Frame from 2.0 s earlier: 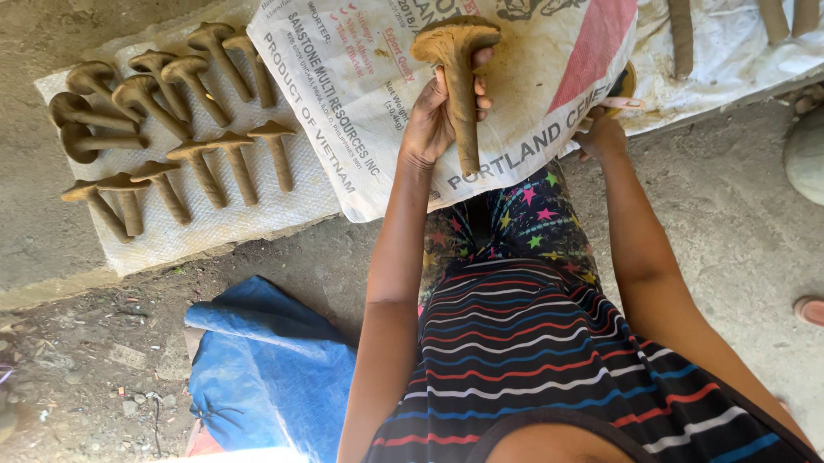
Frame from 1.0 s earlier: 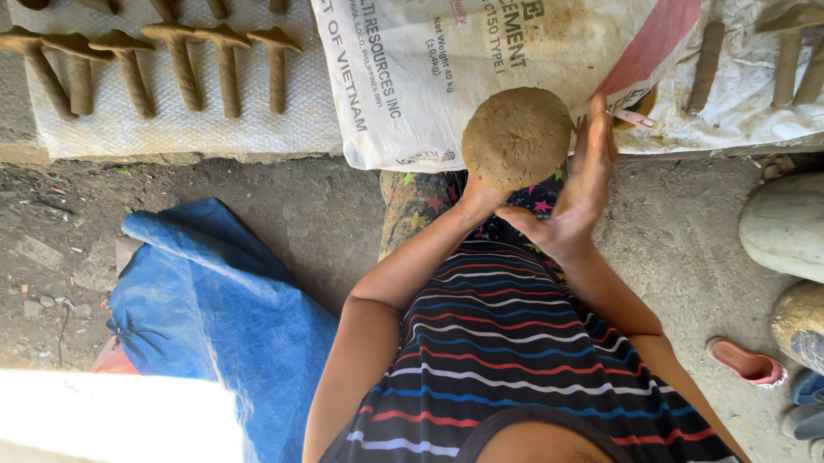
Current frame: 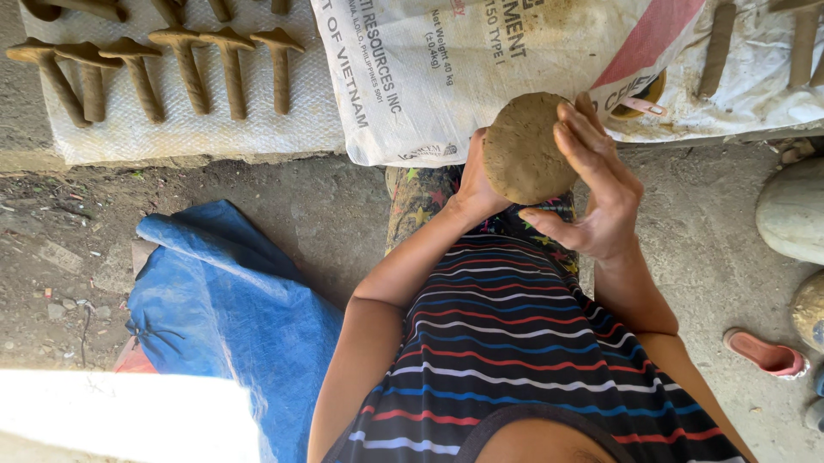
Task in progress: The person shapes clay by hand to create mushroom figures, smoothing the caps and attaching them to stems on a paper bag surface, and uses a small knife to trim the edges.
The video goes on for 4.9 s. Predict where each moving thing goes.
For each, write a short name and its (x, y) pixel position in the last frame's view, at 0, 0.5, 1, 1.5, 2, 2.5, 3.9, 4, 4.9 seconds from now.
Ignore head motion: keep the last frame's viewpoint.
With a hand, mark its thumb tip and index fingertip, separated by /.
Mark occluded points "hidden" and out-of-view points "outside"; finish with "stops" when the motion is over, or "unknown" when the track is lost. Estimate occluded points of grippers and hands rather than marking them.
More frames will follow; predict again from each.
clay mushroom: (530, 148) (537, 150) (532, 151) (529, 139) (528, 136) (525, 138) outside outside (527, 14)
left hand: (543, 172)/(534, 150) (546, 173)/(533, 141) (552, 173)/(544, 139) (548, 162)/(541, 141) (550, 159)/(541, 136) (548, 160)/(536, 139) (559, 5)/outside (561, 8)/outside (561, 32)/outside
right hand: (521, 210)/(558, 135) (525, 196)/(551, 148) (550, 163)/(559, 150) (518, 183)/(541, 132) (537, 153)/(546, 124) (535, 151)/(541, 129) (517, 38)/outside (530, 14)/outside (551, 24)/outside

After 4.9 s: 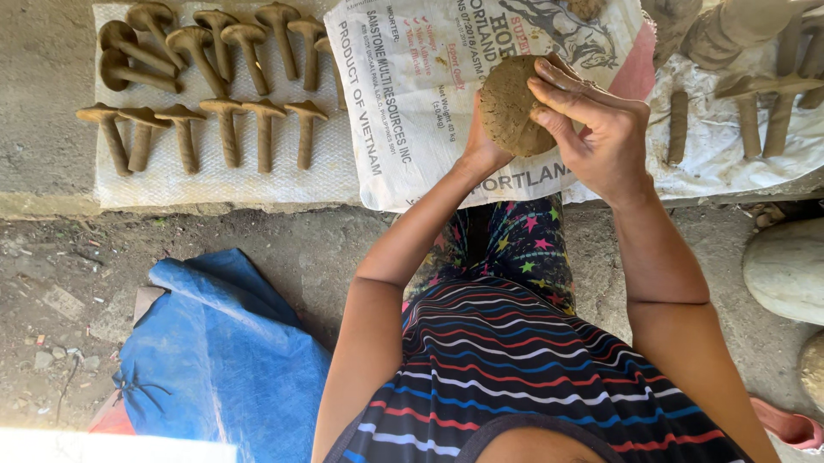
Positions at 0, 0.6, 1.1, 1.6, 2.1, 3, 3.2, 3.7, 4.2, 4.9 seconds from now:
clay mushroom: (518, 105) (518, 108) (519, 107) (520, 109) (519, 110) (523, 114) (513, 119) (512, 120) (531, 117) (512, 117)
left hand: (547, 118)/(542, 93) (543, 123)/(535, 106) (545, 118)/(541, 102) (543, 114)/(535, 98) (536, 119)/(530, 104) (537, 122)/(531, 99) (536, 115)/(528, 92) (527, 113)/(525, 88) (556, 151)/(546, 106) (531, 136)/(518, 116)
right hand: (535, 113)/(535, 81) (535, 112)/(532, 88) (519, 117)/(550, 73) (530, 111)/(556, 80) (513, 120)/(557, 87) (521, 145)/(553, 73) (499, 173)/(506, 79) (514, 146)/(526, 63) (510, 78)/(509, 47) (500, 156)/(516, 89)

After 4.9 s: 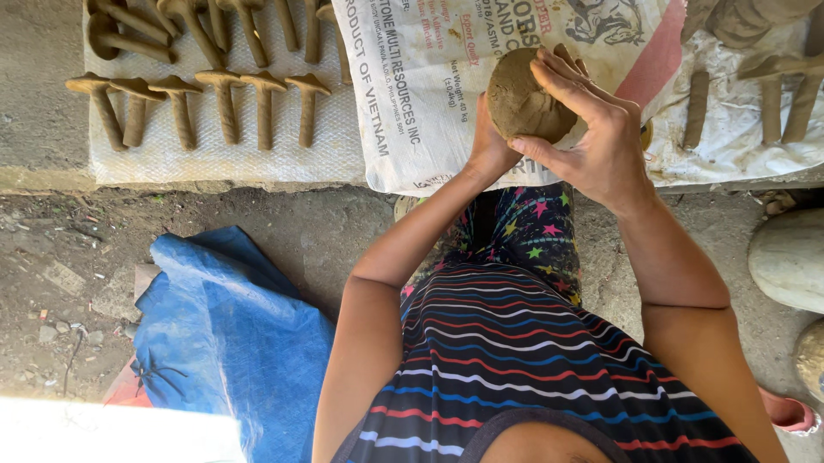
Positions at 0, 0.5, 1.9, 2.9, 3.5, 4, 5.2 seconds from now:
clay mushroom: (530, 98) (534, 102) (529, 121) (522, 121) (522, 124) (520, 124) (530, 156)
left hand: (548, 118)/(535, 95) (555, 125)/(547, 101) (551, 134)/(544, 120) (540, 128)/(531, 107) (544, 129)/(535, 104) (540, 133)/(532, 112) (547, 194)/(559, 154)
right hand: (516, 141)/(539, 67) (549, 95)/(549, 78) (537, 120)/(564, 78) (525, 129)/(566, 85) (543, 127)/(584, 89) (533, 131)/(563, 104) (551, 202)/(534, 142)

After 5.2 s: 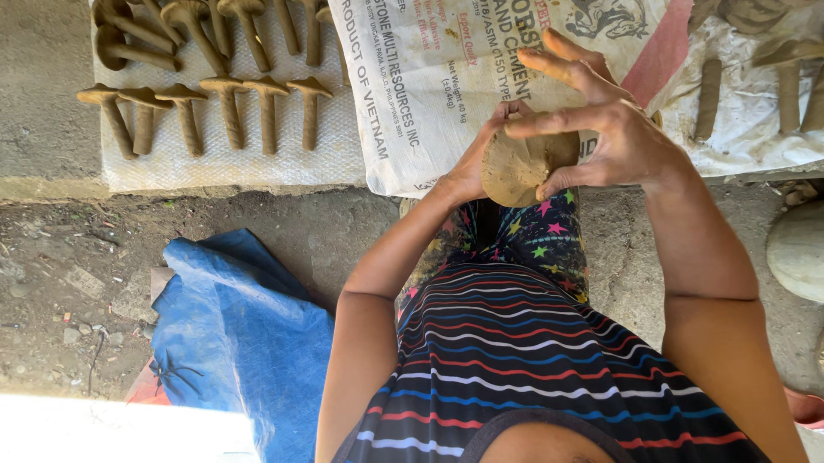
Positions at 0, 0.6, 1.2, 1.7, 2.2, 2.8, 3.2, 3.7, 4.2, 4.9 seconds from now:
clay mushroom: (525, 154) (519, 143) (521, 141) (510, 140) (518, 150) (501, 135) (506, 146) (516, 151) (520, 147) (511, 141)
left hand: (546, 192)/(555, 150) (543, 159)/(534, 103) (546, 166)/(541, 113) (542, 160)/(536, 110) (546, 168)/(536, 116) (517, 144)/(522, 105) (534, 158)/(532, 111) (538, 158)/(536, 126) (538, 167)/(531, 135) (524, 138)/(531, 122)
right hand: (546, 200)/(525, 141) (527, 183)/(528, 147) (534, 171)/(543, 135) (527, 165)/(533, 138) (537, 177)/(534, 126) (527, 170)/(540, 138) (509, 186)/(534, 145) (513, 163)/(531, 150) (534, 162)/(544, 130) (542, 120)/(563, 91)

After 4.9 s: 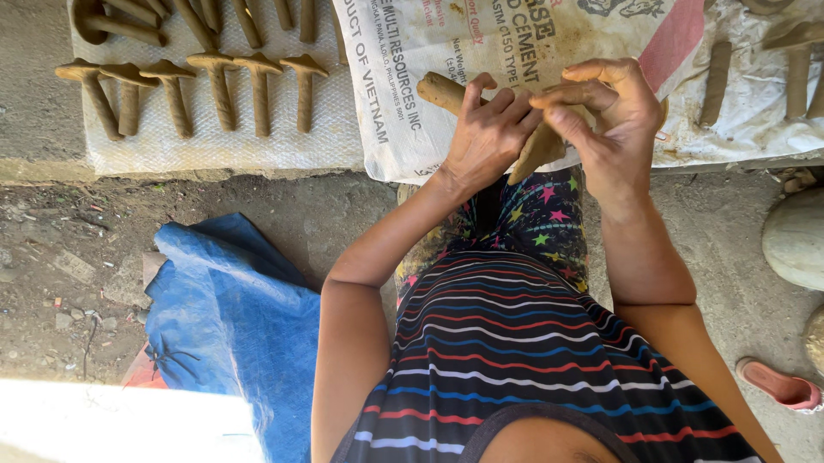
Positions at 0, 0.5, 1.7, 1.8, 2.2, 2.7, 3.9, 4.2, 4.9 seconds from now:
left hand: (529, 122)/(537, 105) (523, 116)/(529, 101) (527, 124)/(518, 104) (528, 123)/(518, 104) (544, 147)/(535, 109) (537, 141)/(534, 124) (528, 147)/(526, 130) (529, 149)/(524, 137) (531, 141)/(521, 125)
right hand: (549, 103)/(572, 72) (545, 115)/(583, 56) (514, 129)/(518, 99) (516, 124)/(515, 98) (508, 149)/(503, 109) (495, 160)/(534, 84) (506, 146)/(531, 113) (495, 140)/(525, 101) (486, 160)/(539, 115)

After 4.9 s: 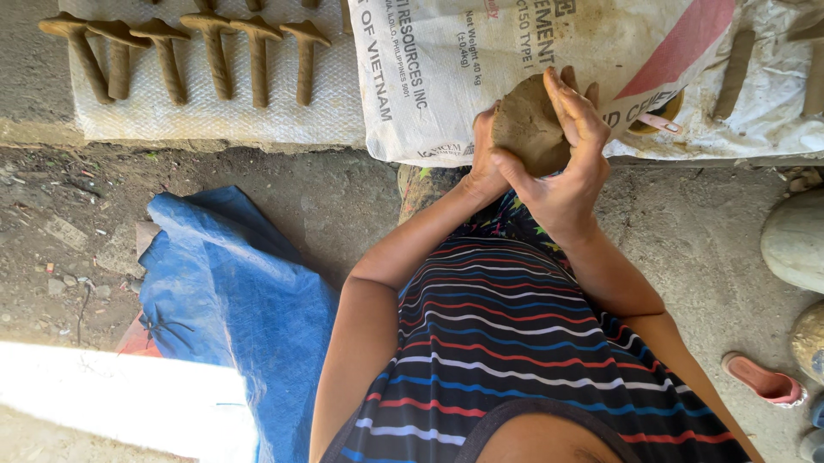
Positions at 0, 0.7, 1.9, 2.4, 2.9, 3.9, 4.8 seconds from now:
clay mushroom: (532, 125) (522, 129) (499, 144) (483, 135) (497, 119) (520, 90) (521, 85)
left hand: (547, 136)/(538, 118) (534, 137)/(530, 106) (517, 136)/(510, 130) (506, 155)/(499, 136) (519, 134)/(512, 103) (546, 93)/(550, 77) (540, 87)/(543, 75)
right hand: (505, 154)/(566, 109) (521, 157)/(600, 80) (779, 84)/(787, 77) (612, 136)/(643, 117) (747, 93)/(746, 88) (535, 146)/(598, 54) (554, 107)/(614, 39)

